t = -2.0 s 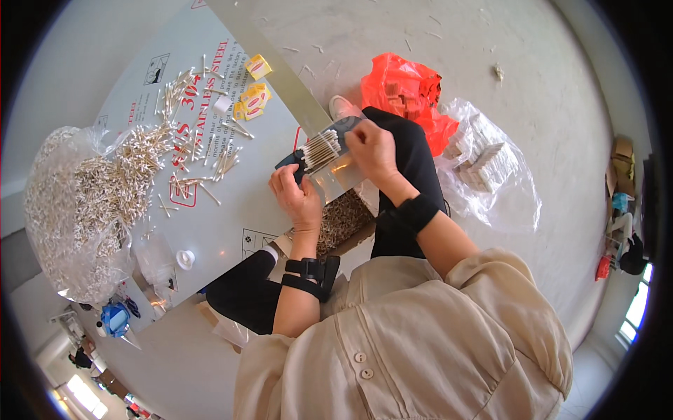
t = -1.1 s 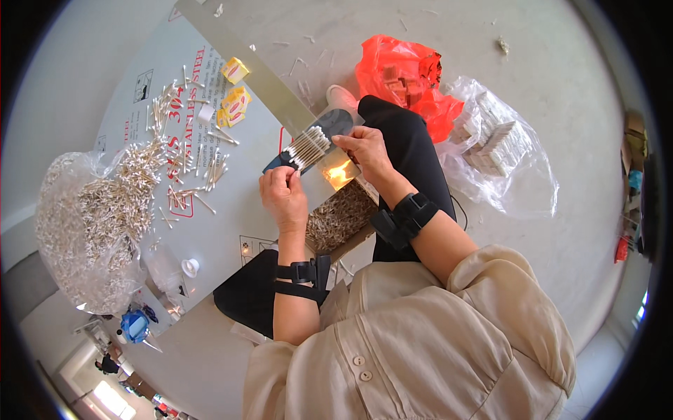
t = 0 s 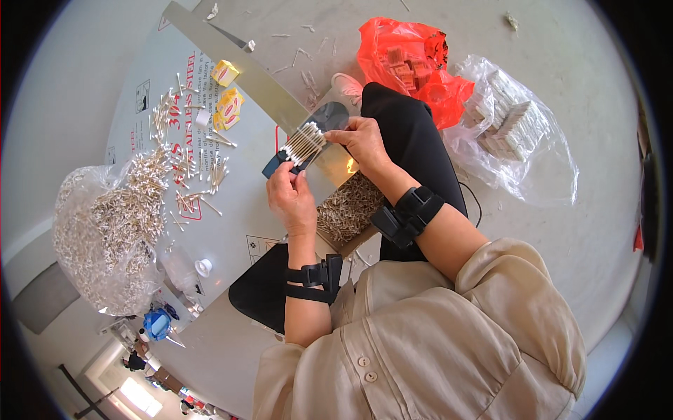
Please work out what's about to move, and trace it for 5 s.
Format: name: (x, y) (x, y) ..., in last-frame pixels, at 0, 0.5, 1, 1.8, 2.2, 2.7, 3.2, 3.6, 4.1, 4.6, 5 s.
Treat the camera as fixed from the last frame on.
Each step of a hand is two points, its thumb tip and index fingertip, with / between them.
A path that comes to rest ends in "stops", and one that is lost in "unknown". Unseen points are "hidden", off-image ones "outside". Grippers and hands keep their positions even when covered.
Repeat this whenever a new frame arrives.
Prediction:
bunch of cotton swabs: (304, 144) (303, 146) (304, 144) (313, 139) (310, 142) (316, 136) (321, 132) (317, 136) stops
left hand: (302, 174)/(295, 168) (302, 174)/(298, 170) (303, 169)/(301, 166) (343, 161)/(299, 133) (285, 152)/(260, 139) (289, 144)/(270, 128) unknown
right hand: (324, 136)/(335, 139) (324, 137)/(336, 140) (324, 136)/(336, 139) (327, 126)/(331, 131) (319, 115)/(320, 119) (322, 113)/(322, 119) (323, 114)/(322, 118) (323, 119)/(324, 119) stops

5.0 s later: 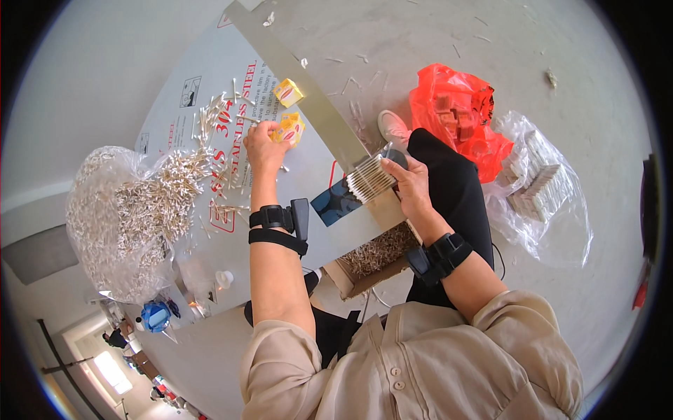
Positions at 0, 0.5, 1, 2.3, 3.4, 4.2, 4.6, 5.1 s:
yellow paper label: (280, 133) (295, 150) (343, 187) (354, 181) (363, 182) stops
left hand: (289, 143)/(276, 128) (299, 158)/(287, 146) (345, 192)/(342, 182) (350, 185)/(344, 194) (355, 181)/(341, 192) unknown
right hand: (381, 160)/(381, 159) (378, 160)/(377, 160) (375, 159)/(374, 160) (373, 159)/(372, 162) (373, 160)/(372, 164) (374, 161)/(373, 162) (376, 160)/(372, 161) (385, 145)/(383, 156)

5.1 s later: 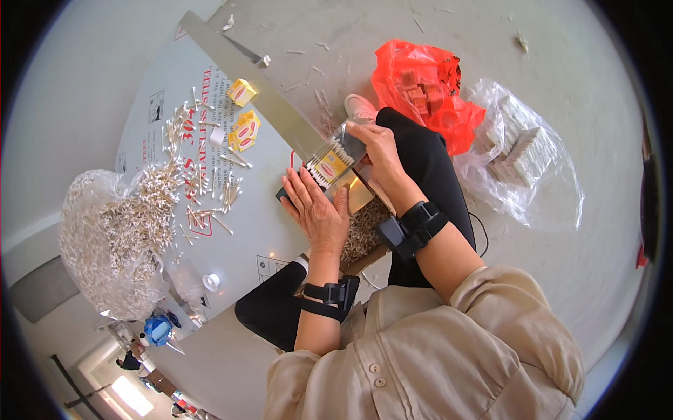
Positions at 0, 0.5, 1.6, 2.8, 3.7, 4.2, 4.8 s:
bunch of cotton swabs: hidden hidden (269, 200) (281, 214) (277, 207) (281, 203) (279, 210)
left hand: (346, 186)/(300, 168) (353, 180)/(303, 165) (293, 205)/(268, 189) (306, 210)/(266, 200) (267, 207)/(250, 199) (259, 199)/(251, 199) (255, 199)/(255, 194)
right hand: (347, 127)/(347, 138) (343, 136)/(344, 142) (259, 157)/(260, 144) (254, 190)/(255, 187) (278, 189)/(272, 174) (287, 194)/(284, 192) (291, 199)/(288, 198)

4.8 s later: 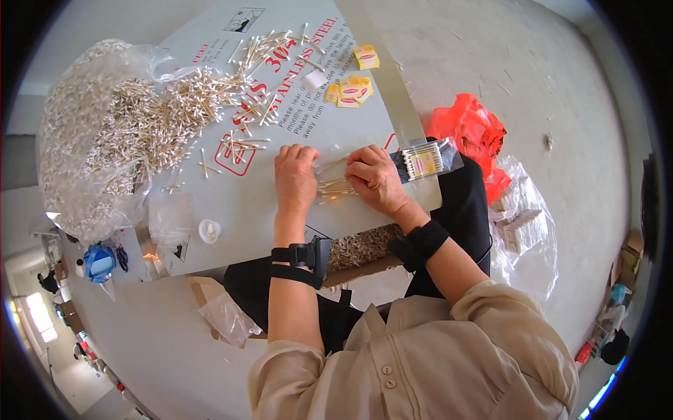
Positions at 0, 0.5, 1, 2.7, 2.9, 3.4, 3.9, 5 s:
bunch of cotton swabs: (334, 183) (341, 183) (350, 179) stops
left hand: (309, 161)/(314, 156) (316, 170)/(299, 150) (358, 184)/(331, 152) (317, 157)/(313, 155) (332, 206)/(328, 204) (332, 157)/(331, 153) (342, 209)/(340, 205) (306, 135)/(306, 133)
right hand: (354, 177)/(354, 175) (363, 151)/(357, 136) (387, 145)/(374, 133) (392, 161)/(381, 152) (397, 161)/(384, 150) (396, 161)/(383, 149) (394, 160)/(383, 150) (391, 162)/(380, 154)

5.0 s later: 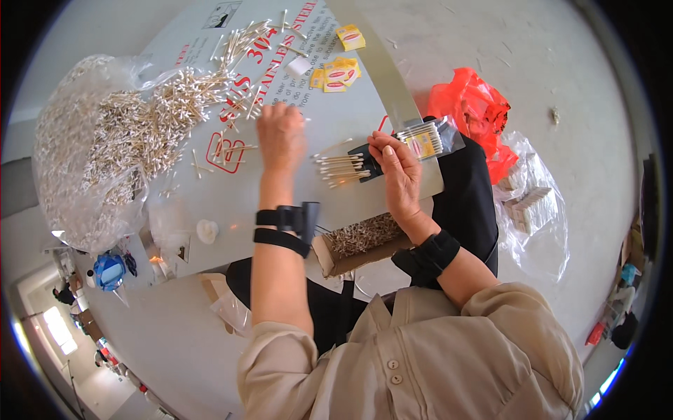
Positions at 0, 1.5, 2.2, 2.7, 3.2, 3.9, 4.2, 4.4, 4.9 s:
bunch of cotton swabs: (341, 168) (343, 164) (355, 159) (349, 161) (352, 162) (361, 162) (366, 161) stops
left hand: (297, 124)/(296, 122) (307, 148)/(298, 125) (366, 171)/(331, 137) (313, 151)/(303, 126) (312, 154)/(308, 130) (358, 170)/(324, 137) (380, 192)/(352, 149) (381, 191)/(352, 149) unknown
right hand: (387, 146)/(375, 139) (368, 130)/(356, 116) (390, 140)/(376, 125) (368, 134)/(359, 116) (363, 125)/(353, 112) (389, 130)/(380, 119) (387, 165)/(387, 164) stops

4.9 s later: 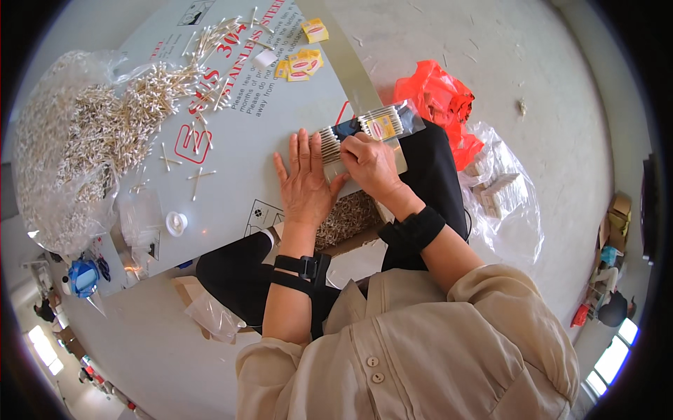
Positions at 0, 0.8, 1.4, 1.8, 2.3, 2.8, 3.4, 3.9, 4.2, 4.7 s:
bunch of cotton swabs: (328, 146) (328, 146) (329, 146) (330, 147) (329, 146) (320, 148) (342, 139) (346, 137) (358, 136) (362, 134)
right hand: (346, 152)/(349, 152) (343, 149)/(340, 140) (341, 150)/(338, 138) (343, 157)/(337, 135) (342, 157)/(336, 135) (341, 124)/(335, 110) (362, 114)/(358, 100) (372, 121)/(375, 105) (370, 122)/(373, 93) (370, 123)/(370, 93)

